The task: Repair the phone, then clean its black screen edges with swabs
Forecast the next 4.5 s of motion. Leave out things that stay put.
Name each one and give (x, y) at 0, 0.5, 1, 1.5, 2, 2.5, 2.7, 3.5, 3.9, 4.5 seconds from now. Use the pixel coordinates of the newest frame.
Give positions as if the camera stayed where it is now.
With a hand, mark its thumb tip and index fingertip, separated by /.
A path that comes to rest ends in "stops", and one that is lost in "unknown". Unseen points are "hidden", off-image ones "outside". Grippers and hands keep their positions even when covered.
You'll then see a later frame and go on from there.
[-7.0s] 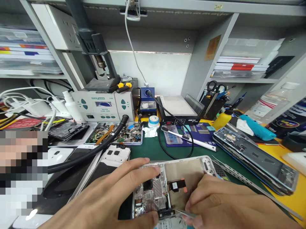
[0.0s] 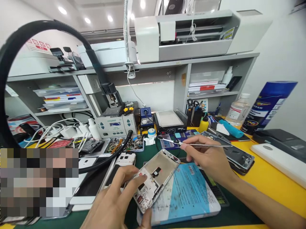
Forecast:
opened silver phone frame: (155, 178) (158, 191) (158, 184) (155, 175) (156, 177) (156, 181) (156, 183) (144, 150) (134, 151) (132, 149)
metal tweezers with perforated grip: (206, 146) (206, 148) (207, 153) (207, 172) (204, 167) (202, 163) (205, 155) (191, 145) (171, 154) (170, 167)
left hand: (138, 203)/(147, 177) outside/(168, 196) (162, 225)/(173, 199) (157, 194)/(169, 194) (152, 200)/(167, 201) unknown
right hand: (182, 144)/(183, 147) (182, 148)/(184, 151) (179, 156)/(181, 158) (180, 176)/(179, 177) unknown

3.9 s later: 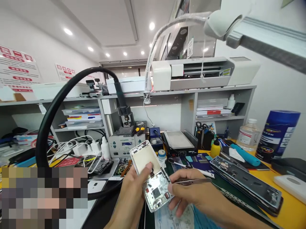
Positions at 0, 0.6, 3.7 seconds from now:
opened silver phone frame: (151, 176) (149, 173) (155, 181)
metal tweezers with perforated grip: (190, 182) (191, 197) hidden
left hand: (154, 163)/(151, 158) (164, 170)/(155, 166) (167, 178)/(159, 165)
right hand: (164, 183)/(166, 186) (161, 187)/(159, 189) unknown

